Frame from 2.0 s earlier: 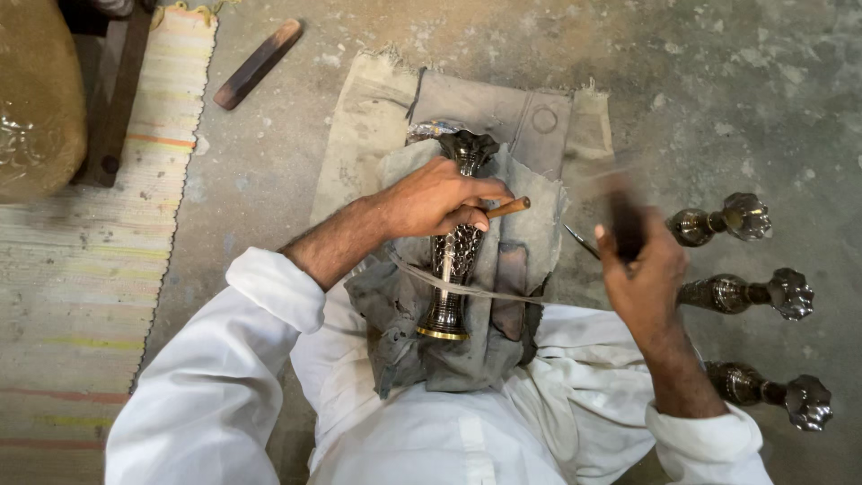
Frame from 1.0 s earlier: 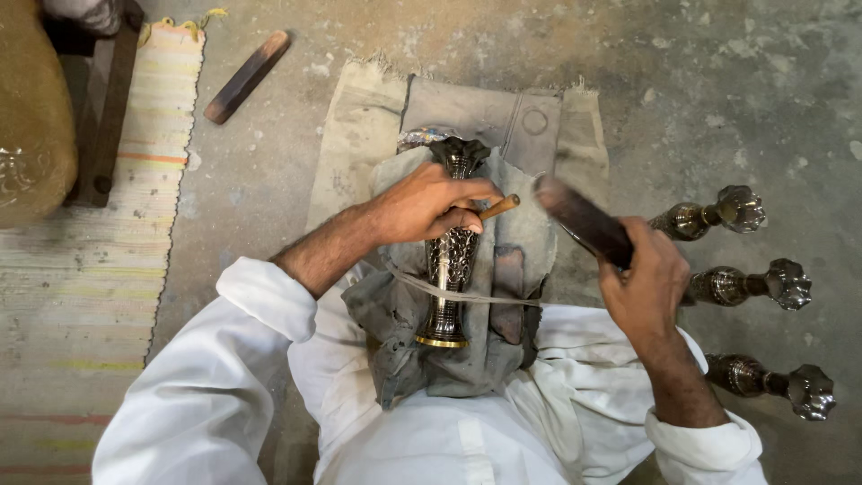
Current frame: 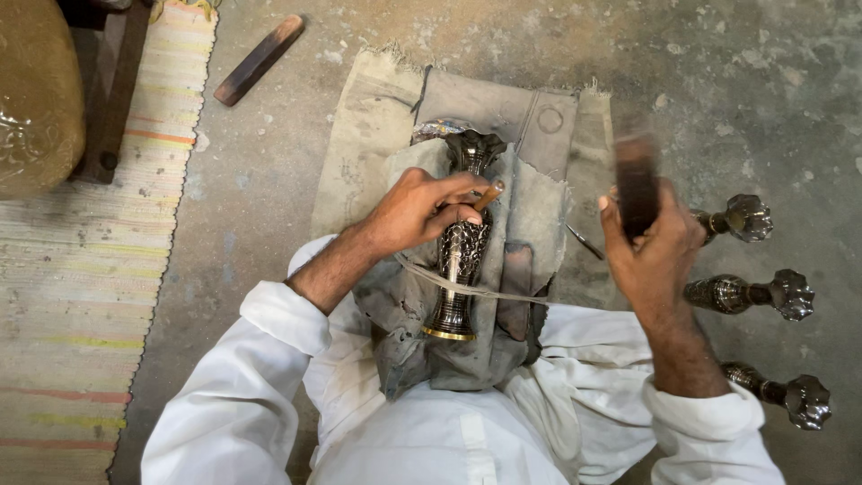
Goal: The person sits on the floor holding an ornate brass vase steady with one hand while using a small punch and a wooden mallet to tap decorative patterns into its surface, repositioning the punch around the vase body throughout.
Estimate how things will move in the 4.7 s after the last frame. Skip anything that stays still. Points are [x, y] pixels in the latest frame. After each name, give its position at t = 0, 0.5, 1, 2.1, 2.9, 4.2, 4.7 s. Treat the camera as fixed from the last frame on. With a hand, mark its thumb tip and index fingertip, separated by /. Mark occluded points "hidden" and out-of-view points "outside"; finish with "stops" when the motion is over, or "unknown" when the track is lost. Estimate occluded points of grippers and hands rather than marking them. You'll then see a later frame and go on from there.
dark wooden mallet stick: [638, 195] [624, 187] [643, 186] [634, 187] [464, 346] [601, 215] [612, 201]
small wooden-handled punch: [483, 202] [487, 202] [488, 205] [489, 201] [391, 208] [496, 194] [500, 196]
left hand: [478, 217]/[488, 184] [474, 217]/[490, 187] [473, 218]/[490, 191] [482, 219]/[495, 183] [401, 221]/[395, 201] [487, 214]/[494, 183] [489, 215]/[497, 186]
right hand: [604, 199]/[622, 192] [611, 204]/[620, 173] [615, 189]/[636, 176] [632, 204]/[637, 180] [477, 357]/[480, 332] [569, 236]/[581, 227] [582, 222]/[598, 210]

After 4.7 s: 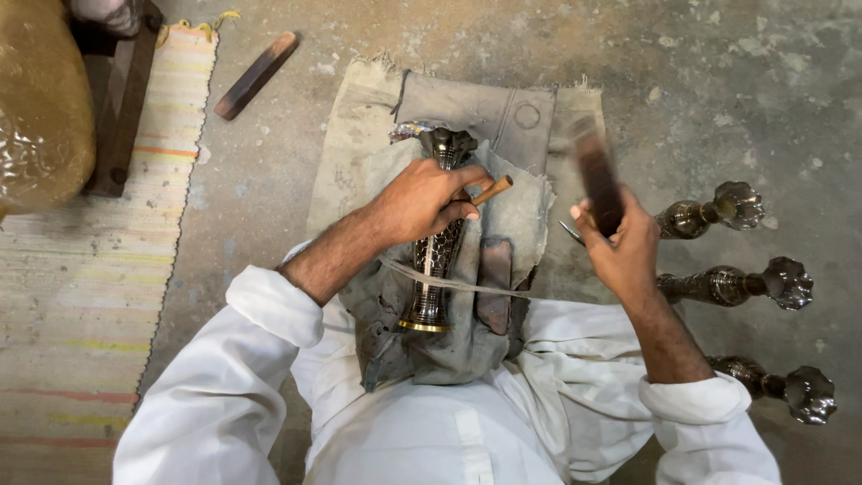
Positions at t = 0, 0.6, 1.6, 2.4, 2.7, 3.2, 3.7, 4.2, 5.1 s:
dark wooden mallet stick: [603, 195] [583, 215] [622, 199] [579, 175] [576, 180] [585, 167] [611, 155] [584, 182] [601, 183]
small wooden-handled punch: [486, 194] [488, 196] [486, 191] [461, 191] [464, 190] [467, 191] [472, 192] [471, 194] [465, 184]
left hand: [476, 213]/[483, 184] [480, 218]/[491, 182] [481, 211]/[490, 176] [462, 214]/[459, 175] [465, 210]/[461, 178] [463, 211]/[465, 175] [468, 211]/[467, 174] [469, 212]/[469, 178] [464, 207]/[463, 167]
right hand: [573, 219]/[590, 206] [571, 225]/[587, 211] [586, 220]/[604, 200] [551, 199]/[571, 192] [580, 188]/[583, 169] [576, 185]/[587, 173] [579, 185]/[594, 172] [592, 192]/[598, 174] [602, 199]/[596, 173]

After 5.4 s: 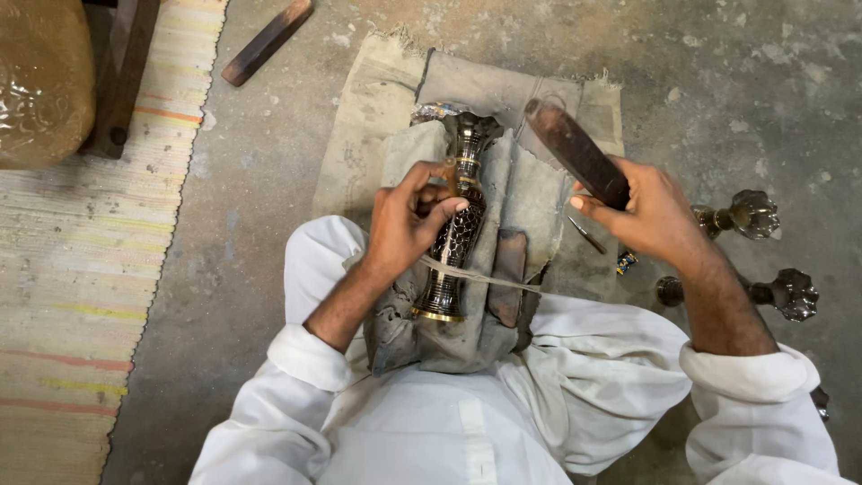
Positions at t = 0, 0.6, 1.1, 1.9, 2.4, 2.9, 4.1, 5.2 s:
dark wooden mallet stick: [593, 168] [565, 115] [570, 115] [601, 122] [613, 116] [632, 122] [613, 125] [605, 131]
small wooden-handled punch: [450, 182] [452, 187] [458, 186] [461, 184] [457, 180] [436, 190] [438, 218] [441, 219]
left hand: [462, 197]/[450, 165] [464, 203]/[447, 170] [469, 204]/[452, 171] [473, 205]/[459, 168] [469, 200]/[454, 164] [454, 189]/[437, 169] [460, 218]/[431, 221] [465, 218]/[435, 218]
right hand: [576, 206]/[589, 186] [576, 128]/[574, 114] [582, 133]/[579, 111] [593, 137]/[584, 105] [595, 135]/[591, 106] [610, 149]/[590, 116] [577, 140]/[565, 119] [583, 149]/[573, 122]

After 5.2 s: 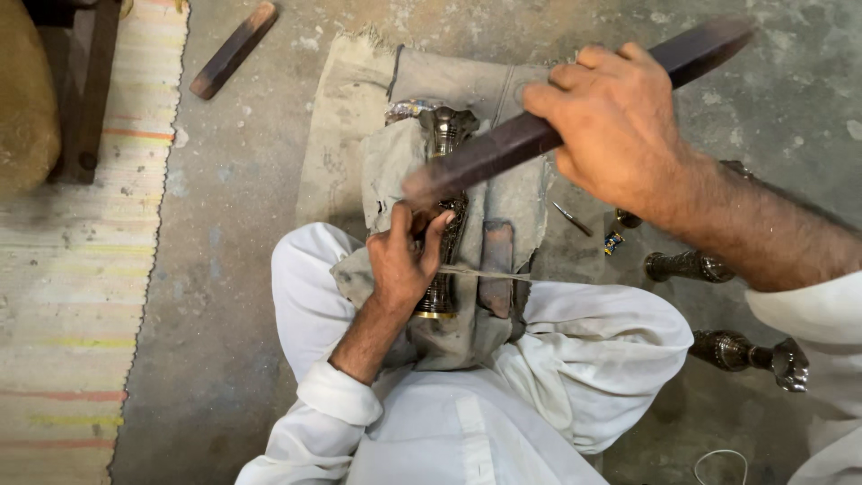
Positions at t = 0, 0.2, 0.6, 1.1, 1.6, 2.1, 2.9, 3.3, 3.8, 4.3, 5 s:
dark wooden mallet stick: [579, 115] [581, 110] [586, 113] [586, 116] [574, 107] [513, 270] [469, 326] [553, 273] [598, 231] [582, 226] [573, 229]
small wooden-handled punch: [426, 217] [427, 212] [428, 214] [423, 215] [418, 216] [397, 240] [385, 206] [470, 200] [478, 211] stops
left hand: [450, 214]/[420, 216] [448, 215]/[424, 212] [449, 214]/[422, 213] [445, 213]/[424, 201] [443, 215]/[419, 217] [420, 244]/[402, 239] [401, 215]/[391, 192] [464, 225]/[479, 188] [466, 234]/[479, 203] stops
right hand: [560, 134]/[547, 108] [564, 123]/[547, 104] [559, 130]/[557, 104] [569, 135]/[548, 107] [539, 124]/[524, 104] [510, 286]/[511, 256] [477, 336]/[480, 313] [531, 292]/[532, 277] [563, 242]/[581, 231] [575, 243]/[581, 215] [572, 235]/[585, 216]

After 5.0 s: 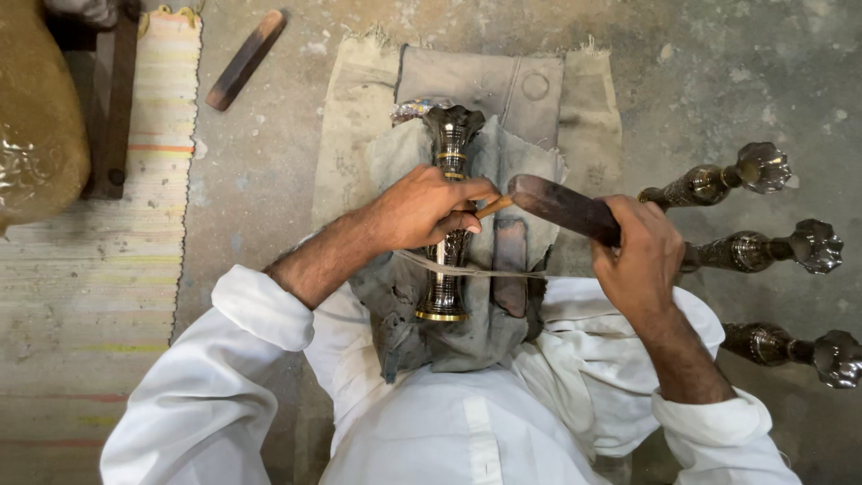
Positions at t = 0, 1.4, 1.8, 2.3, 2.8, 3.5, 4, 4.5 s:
dark wooden mallet stick: [593, 221] [605, 230] [590, 230] [598, 205] [605, 182] [594, 197] [603, 187] [606, 208]
small wooden-handled punch: [490, 209] [491, 219] [487, 191] [490, 193] [490, 191] [492, 195] [491, 192] [471, 174]
left hand: [480, 230]/[489, 199] [478, 239]/[495, 210] [483, 217]/[484, 181] [484, 216]/[486, 183] [486, 213]/[486, 180] [486, 216]/[492, 183] [484, 218]/[488, 184] [476, 202]/[470, 165]
right hand: [591, 228]/[604, 207] [600, 240]/[620, 216] [578, 254]/[594, 232] [592, 210]/[605, 193] [590, 208]/[598, 185] [586, 208]/[602, 188] [595, 201]/[614, 189] [602, 220]/[604, 198]

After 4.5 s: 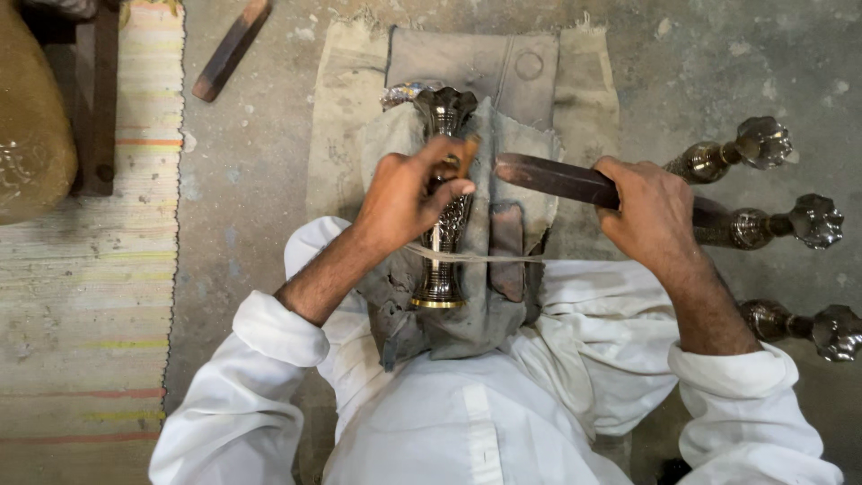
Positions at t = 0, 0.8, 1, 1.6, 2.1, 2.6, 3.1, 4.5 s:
dark wooden mallet stick: [603, 190] [609, 141] [584, 134] [578, 130] [593, 100] [628, 97] [583, 145] [610, 121]
small wooden-handled punch: [466, 159] [466, 175] [465, 174] [463, 169] [466, 169] [466, 173] [454, 168] [453, 171]
left hand: [471, 187]/[464, 149] [470, 195]/[454, 167] [469, 194]/[454, 165] [467, 191]/[454, 162] [470, 191]/[459, 158] [470, 194]/[455, 166] [465, 186]/[447, 158] [464, 184]/[444, 165]
right hand: [600, 201]/[601, 179] [597, 147]/[602, 132] [594, 147]/[595, 132] [580, 142]/[592, 123] [583, 139]/[590, 122] [596, 140]/[600, 120] [588, 161]/[588, 146] [600, 129]/[590, 104]

